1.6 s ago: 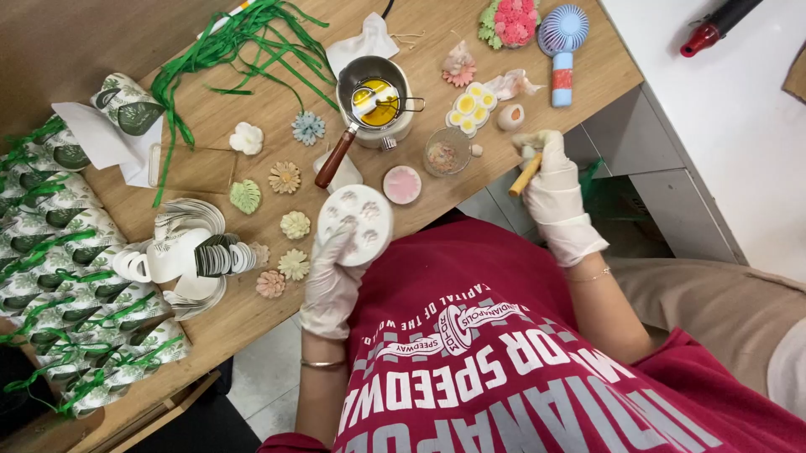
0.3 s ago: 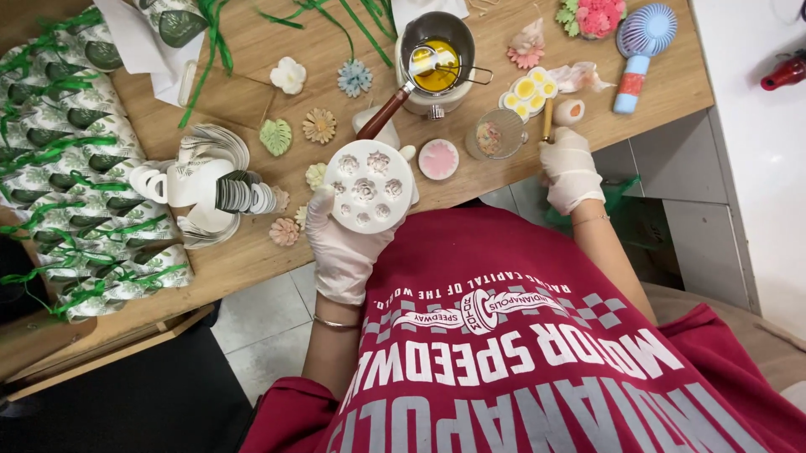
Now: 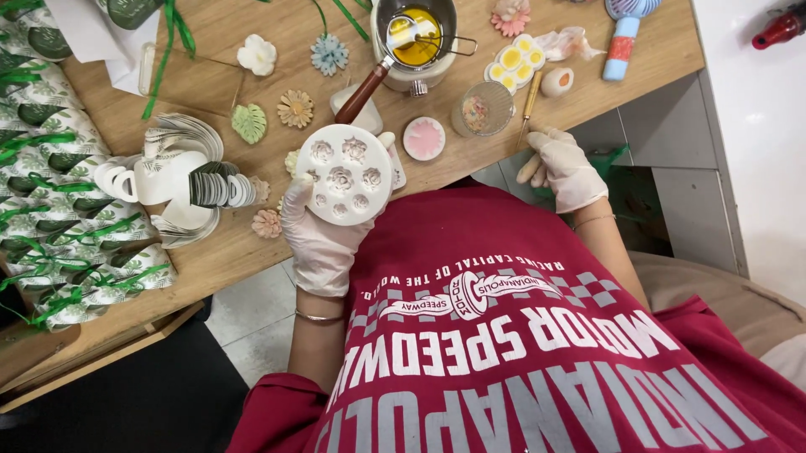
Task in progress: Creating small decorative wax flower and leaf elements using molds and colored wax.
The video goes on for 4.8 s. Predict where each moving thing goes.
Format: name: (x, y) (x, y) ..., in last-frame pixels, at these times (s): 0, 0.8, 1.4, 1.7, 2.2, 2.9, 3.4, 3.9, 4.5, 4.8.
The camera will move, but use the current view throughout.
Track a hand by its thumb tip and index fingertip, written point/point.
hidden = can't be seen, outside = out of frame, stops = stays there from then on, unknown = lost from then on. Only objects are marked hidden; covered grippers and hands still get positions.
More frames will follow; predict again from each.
round white silicone flower mold: (344, 175) (342, 171) (363, 135) (366, 123) (377, 96) (382, 91) (375, 90) (355, 101) (370, 91) (378, 85)
metal wire-handled spoon: (422, 35) (407, 41) (413, 37) (409, 36) (388, 22) (356, 46) (371, 20) (403, 35) (377, 17) (361, 29)
left hand: (303, 180)/(351, 133) (264, 161)/(325, 112) (300, 117)/(349, 89) (306, 110)/(349, 90) (315, 82)/(359, 62) (319, 78)/(361, 57) (312, 77)/(354, 57) (295, 92)/(336, 71) (312, 78)/(352, 59) (317, 70)/(360, 51)
right hand: (534, 136)/(523, 134) (439, 30)/(454, 17) (453, 15)/(446, 12) (463, 7)/(452, 8) outside (471, 33)/(454, 23) (500, 6)/(482, 11) (449, 7)/(439, 5) outside (460, 5)/(443, 10)

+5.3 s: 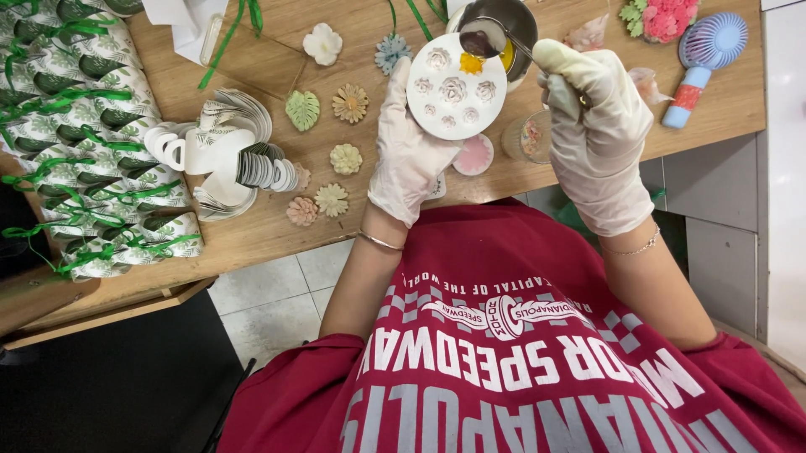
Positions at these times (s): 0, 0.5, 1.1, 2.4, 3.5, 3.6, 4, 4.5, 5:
round white silicone flower mold: (456, 87) (453, 85) (432, 88) (450, 91) (434, 87) (432, 89) (439, 82) stops
metal wire-handled spoon: (515, 44) (556, 9) (514, 45) (514, 48) (522, 45) (522, 45) (541, 37) (521, 68) (518, 68)
left hand: (401, 61)/(447, 49) (399, 60)/(444, 46) (377, 68)/(417, 54) (397, 65)/(440, 55) (404, 79)/(420, 53) (378, 66)/(419, 50) (385, 56)/(436, 41) stops
right hand: (554, 68)/(546, 58) (642, 16)/(619, 18) (547, 30)/(537, 24) (563, 59)/(547, 47) (560, 18)/(549, 19) (569, 18)/(555, 22) (636, 15)/(603, 25) (587, 63)/(569, 60) (569, 92)/(561, 82)

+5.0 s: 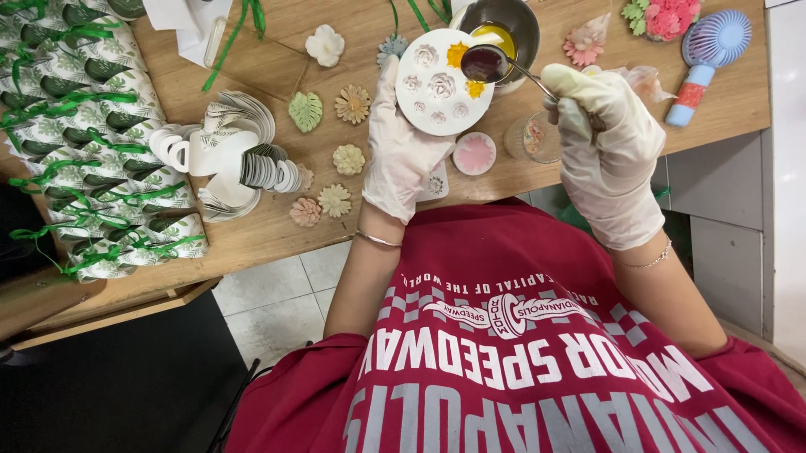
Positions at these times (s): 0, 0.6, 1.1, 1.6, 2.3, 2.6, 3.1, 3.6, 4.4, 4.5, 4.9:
round white silicone flower mold: (445, 83) (425, 84) (427, 80) (434, 75) (434, 76) (432, 75) (426, 76) (432, 78) (441, 73) stops
metal wire-handled spoon: (516, 68) (518, 52) (535, 38) (511, 56) (508, 57) (549, 16) (508, 39) (531, 31) (497, 82) stops
left hand: (388, 61)/(435, 44) (370, 67)/(411, 51) (372, 64)/(412, 44) (391, 57)/(423, 36) (393, 62)/(417, 39) (432, 91)/(418, 43) (443, 99)/(408, 47) (379, 59)/(420, 40) (385, 47)/(440, 29) stops
right hand: (568, 92)/(560, 82) (543, 44)/(538, 35) (609, 11)/(586, 15) (580, 51)/(562, 46) (542, 98)/(542, 77) (642, 20)/(616, 15) (534, 26)/(527, 17) (608, 14)/(583, 19) (568, 72)/(550, 68) (564, 75)/(546, 66) (557, 95)/(544, 82)

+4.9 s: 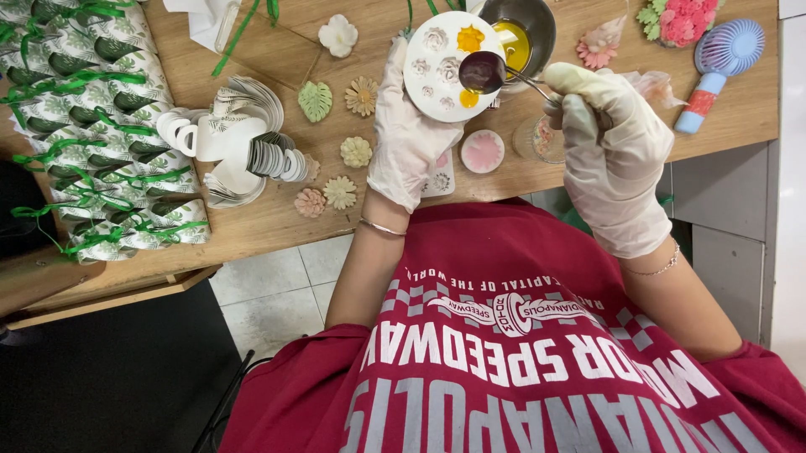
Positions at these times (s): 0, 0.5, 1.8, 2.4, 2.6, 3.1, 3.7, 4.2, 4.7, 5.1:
round white silicone flower mold: (453, 67) (454, 66) (451, 68) (455, 68) (457, 68) (458, 67) (448, 70) (438, 72) (439, 73) (447, 69)
metal wire-handled spoon: (515, 74) (553, 40) (539, 35) (536, 32) (505, 52) (493, 45) (553, 3) (522, 37) (541, 28) (528, 30)
left hand: (396, 39)/(451, 24) (395, 40)/(446, 23) (394, 45)/(437, 29) (399, 41)/(450, 24) (402, 37)/(459, 22) (400, 36)/(454, 21) (393, 50)/(432, 32) (382, 54)/(423, 42) (386, 51)/(426, 36) (391, 47)/(435, 30)
right hand: (573, 90)/(560, 77) (668, 32)/(634, 37) (610, 13)/(588, 19) (645, 10)/(614, 26) (590, 23)/(565, 28) (533, 90)/(519, 69) (646, 1)/(623, 10) (557, 18)/(548, 16) outside/(593, 8) outside/(593, 15)

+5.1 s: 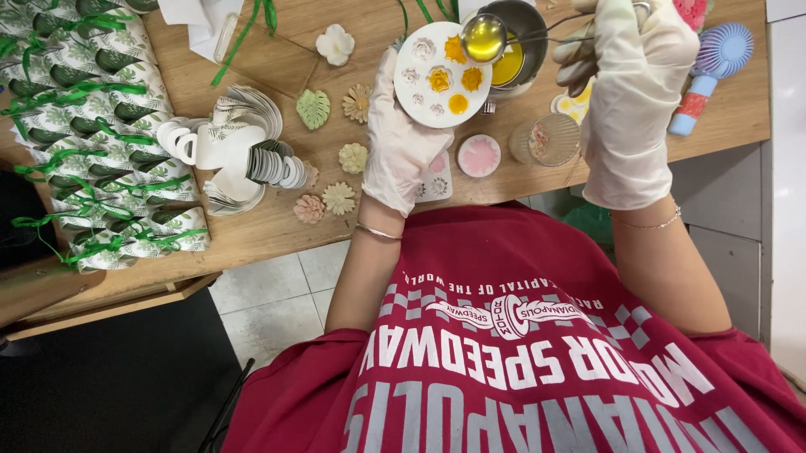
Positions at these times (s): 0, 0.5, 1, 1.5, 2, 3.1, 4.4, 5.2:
round white silicone flower mold: (443, 76) (447, 73) (448, 72) (448, 73) (445, 76) (451, 85) (459, 88) (447, 94)
metal wire-handled spoon: (521, 38) (485, 60) (482, 59) (482, 62) (539, 20) (547, 18) (514, 25) (523, 48)
left hand: (388, 55)/(431, 38) (394, 44)/(445, 29) (394, 45)/(444, 30) (396, 46)/(445, 31) (391, 53)/(434, 37) (400, 60)/(446, 46) (408, 62)/(453, 49) (418, 84)/(432, 63)
right hand: outside/(585, 22) (530, 43)/(517, 32) (517, 86)/(510, 63) (506, 105)/(499, 76) (645, 4)/(618, 9) outside/(609, 8) (582, 30)/(569, 27) (575, 20)/(562, 25)

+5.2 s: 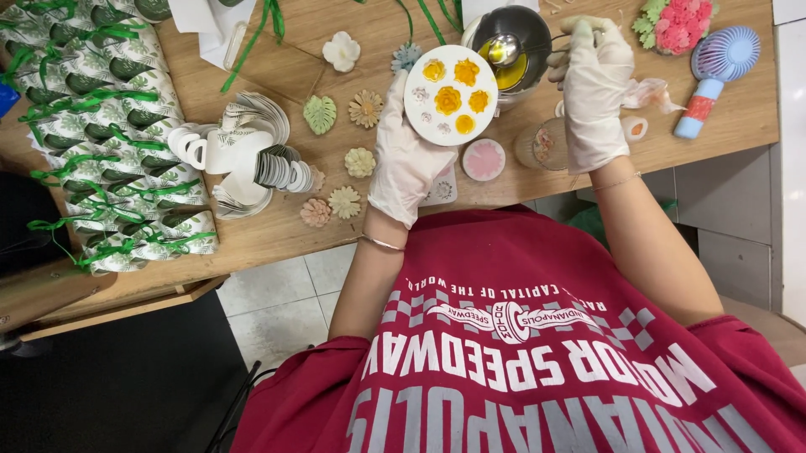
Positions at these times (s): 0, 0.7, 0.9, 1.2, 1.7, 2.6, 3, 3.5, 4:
round white silicone flower mold: (451, 96) (467, 95) (468, 94) (470, 94) (469, 93) (450, 97) (455, 95) (465, 91) (467, 90)
metal wire-handled spoon: (528, 49) (499, 43) (496, 44) (493, 42) (497, 40) (519, 51) (539, 20) (486, 61) (475, 66)
left hand: (422, 86)/(436, 65) (449, 92)/(454, 60) (458, 96)/(457, 57) (418, 70)/(459, 57) (419, 65)/(461, 51) (472, 128)/(428, 68) (469, 124)/(434, 66) (479, 121)/(442, 60) (418, 63)/(462, 48)
right hand: (580, 21)/(567, 26) (571, 19)/(548, 25) (542, 38)/(528, 32) (530, 64)/(527, 43) (537, 59)/(531, 40) (567, 22)/(555, 24) outside/(596, 13) (553, 24)/(532, 29) (513, 60)/(505, 51)

